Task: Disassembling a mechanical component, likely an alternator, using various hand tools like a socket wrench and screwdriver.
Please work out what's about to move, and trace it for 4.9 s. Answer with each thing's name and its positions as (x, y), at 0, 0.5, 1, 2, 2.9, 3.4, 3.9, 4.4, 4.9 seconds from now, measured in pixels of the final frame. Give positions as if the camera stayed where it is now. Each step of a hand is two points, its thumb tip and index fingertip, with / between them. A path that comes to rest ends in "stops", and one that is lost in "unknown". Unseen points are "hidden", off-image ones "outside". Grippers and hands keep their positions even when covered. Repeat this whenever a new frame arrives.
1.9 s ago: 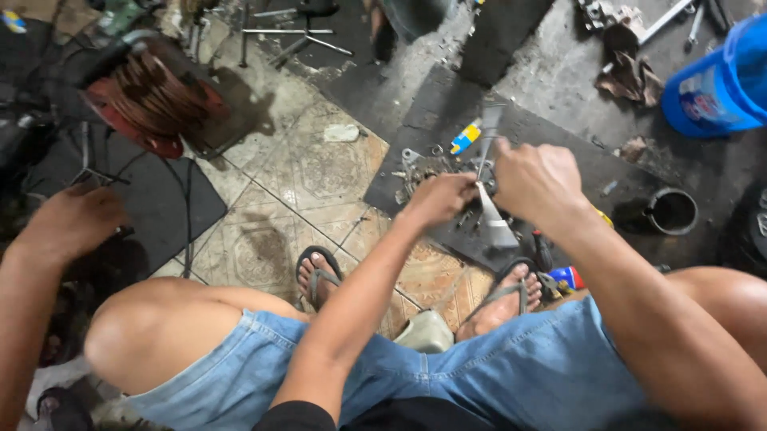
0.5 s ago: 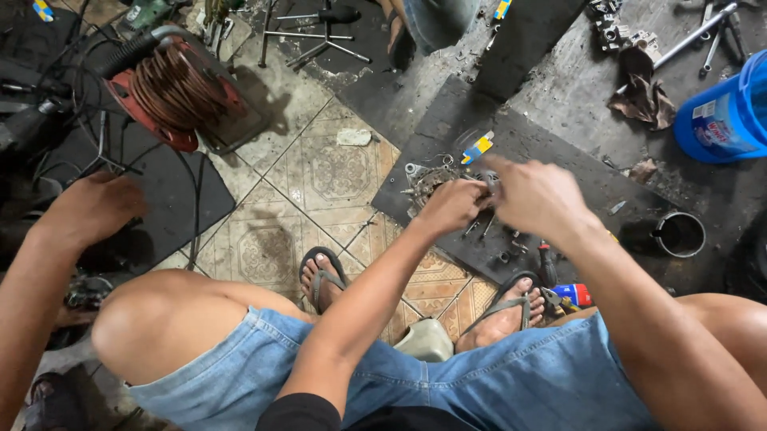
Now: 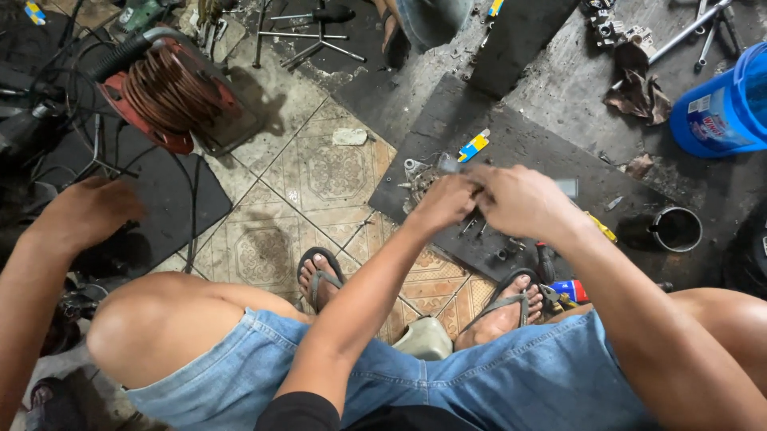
Y-shaped socket wrench: (489, 182) (493, 180) (490, 190) (491, 181) (490, 185) (497, 175) (492, 194) (501, 190) (547, 174)
alternator body: (428, 186) (431, 183) (434, 181) (435, 183) (439, 177) (442, 176) (444, 175) (444, 181) (447, 182)
left hand: (482, 197)/(477, 199) (484, 201)/(481, 197) (480, 199)/(478, 197) (487, 202)/(484, 199) (486, 182)/(480, 187) (483, 193)/(487, 191) (460, 201)/(468, 189) (465, 188)/(465, 186) (465, 212)/(477, 193)
right hand: (486, 199)/(482, 185) (495, 210)/(496, 207) (504, 213)/(506, 213) (508, 191)/(503, 181) (505, 210)/(506, 210) (518, 195)/(526, 195) (495, 200)/(496, 201) (498, 200)/(504, 203) (545, 184)/(541, 178)

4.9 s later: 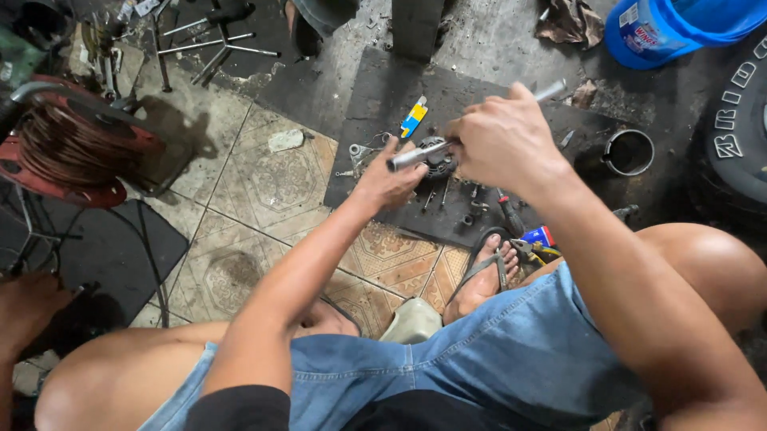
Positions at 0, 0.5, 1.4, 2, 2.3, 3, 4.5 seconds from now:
Y-shaped socket wrench: (461, 139) (435, 175) (433, 174) (450, 162) (457, 148) (473, 124) (420, 132)
left hand: (411, 192)/(417, 170) (412, 182)/(411, 179) (414, 175)/(399, 175) (397, 238)/(386, 244) (419, 205)/(418, 221) (413, 193)/(364, 198) (388, 206)/(354, 157)
right hand: (461, 150)/(458, 144) (424, 180)/(428, 180) (417, 176)/(422, 175) (428, 162)/(435, 160) (438, 141)/(444, 143) (462, 108)/(463, 121) (405, 141)/(415, 137)

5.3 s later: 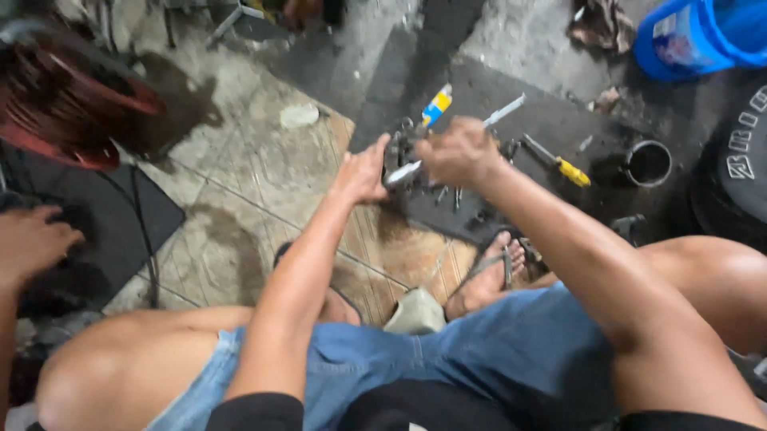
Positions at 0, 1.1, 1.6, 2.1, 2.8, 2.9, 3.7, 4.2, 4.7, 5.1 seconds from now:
Y-shaped socket wrench: (455, 141) (461, 131) (456, 134) (458, 139) (462, 157) (460, 157) (447, 172) (457, 167) (443, 148) (439, 143)
alternator body: (405, 159) (411, 166) (410, 163) (408, 168) (398, 179) (397, 177) (402, 171) (405, 176) (398, 174) (398, 173)
left hand: (389, 205)/(385, 146) (404, 208)/(379, 153) (404, 204)/(380, 151) (397, 204)/(384, 149) (437, 188)/(444, 157) (439, 186)/(449, 179) (444, 177)/(439, 176) (443, 183)/(444, 188) (442, 173)/(438, 179) (443, 178)/(439, 182)
right hand: (434, 160)/(430, 163) (437, 140)/(446, 134) (430, 132)/(442, 136) (438, 150)/(444, 153) (453, 196)/(455, 199) (451, 214)/(459, 211) (471, 196)/(464, 197) (477, 163)/(481, 160) (452, 165)/(448, 139) (453, 163)/(451, 151)

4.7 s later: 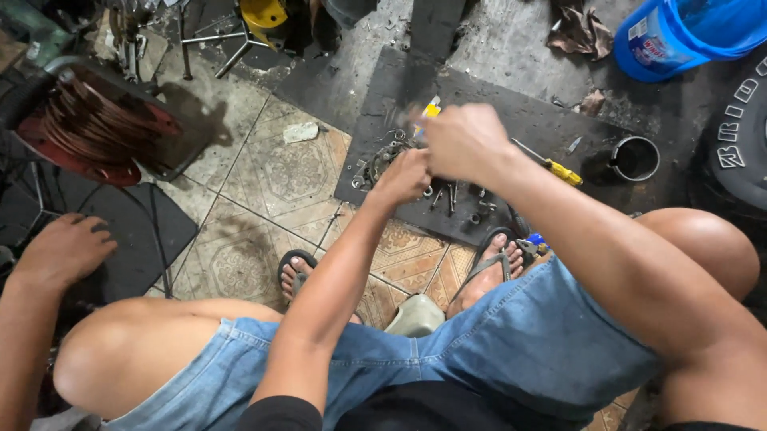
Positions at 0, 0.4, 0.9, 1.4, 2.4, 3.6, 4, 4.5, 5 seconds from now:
Y-shaped socket wrench: (431, 139) (428, 134) (431, 153) (450, 148) (437, 146) (442, 149) (447, 154) (432, 143) (445, 142)
right hand: (437, 152)/(434, 129) (438, 150)/(438, 140) (443, 172)/(449, 172) (471, 146)/(474, 143) (463, 167)/(463, 169) (456, 176)/(455, 179) (469, 147)/(474, 152) (461, 168)/(461, 168) (450, 166)/(446, 165)

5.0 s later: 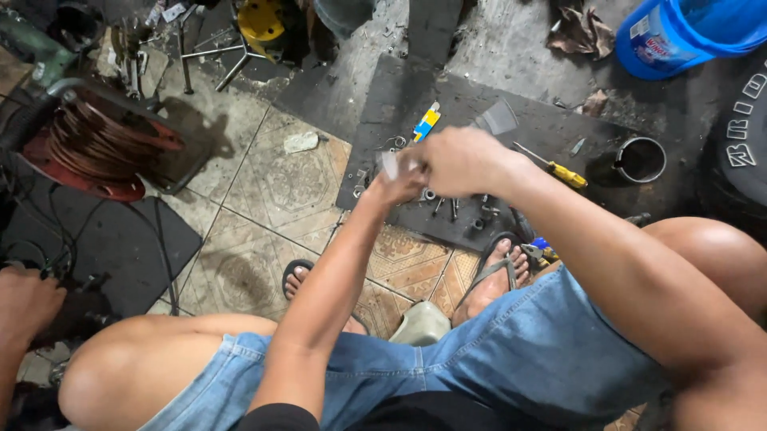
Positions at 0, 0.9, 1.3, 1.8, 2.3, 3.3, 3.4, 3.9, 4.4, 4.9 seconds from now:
Y-shaped socket wrench: (441, 146) (436, 144) (449, 143) (447, 148) (448, 147) (517, 134) (538, 139) (536, 194) (533, 201) (533, 201)
round vented alternator cover: hidden hidden hidden hidden hidden (444, 162) (444, 162) (444, 162) (444, 162) (466, 130)
long alternator bolt: hidden hidden hidden hidden hidden hidden hidden (443, 205) (441, 178) (441, 178)
small black alternator part: hidden hidden hidden hidden hidden hidden hidden hidden (438, 206) (446, 189)
left hand: (429, 165)/(425, 172) (425, 173)/(424, 175) (442, 161)/(437, 165) (443, 161)/(436, 172) (426, 182)/(426, 155) (426, 160)/(424, 151) (436, 176)/(431, 165) (440, 210)/(433, 202) (446, 217)/(425, 207) (456, 198)/(448, 187)
right hand: (446, 171)/(443, 169) (431, 171)/(437, 168) (468, 158)/(474, 157) (466, 154)/(478, 159) (442, 167)/(441, 157) (512, 147)/(505, 143) (530, 155)/(532, 153) (526, 189)/(527, 193) (454, 184)/(433, 142) (473, 153)/(472, 102)

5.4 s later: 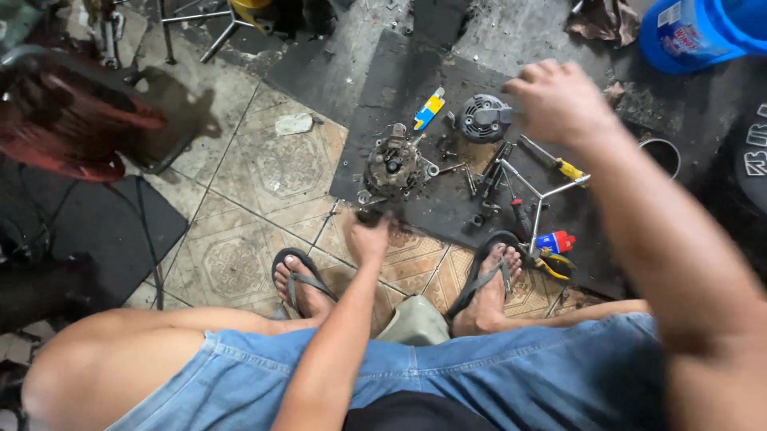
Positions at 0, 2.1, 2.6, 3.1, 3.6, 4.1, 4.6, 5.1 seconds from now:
alternator body: (394, 166) (376, 152) (372, 126) (358, 146) (359, 149) (357, 141) (361, 140) (363, 145)
claw hammer: hidden (477, 158) (448, 133) (459, 131) (521, 178) (482, 124) (446, 140) (432, 154)
left hand: (392, 213)/(370, 220) (397, 195)/(361, 154) (401, 182)/(369, 146) (372, 165)/(358, 173) (376, 159)/(355, 160) (375, 162)/(353, 151) (389, 166)/(363, 167) (384, 162)/(364, 166)
right hand: (521, 119)/(514, 82) (467, 179)/(467, 176) (433, 166)/(430, 157) (451, 163)/(449, 158) (440, 184)/(430, 174) (430, 183)/(421, 175) (462, 149)/(471, 158) (453, 162)/(456, 166)

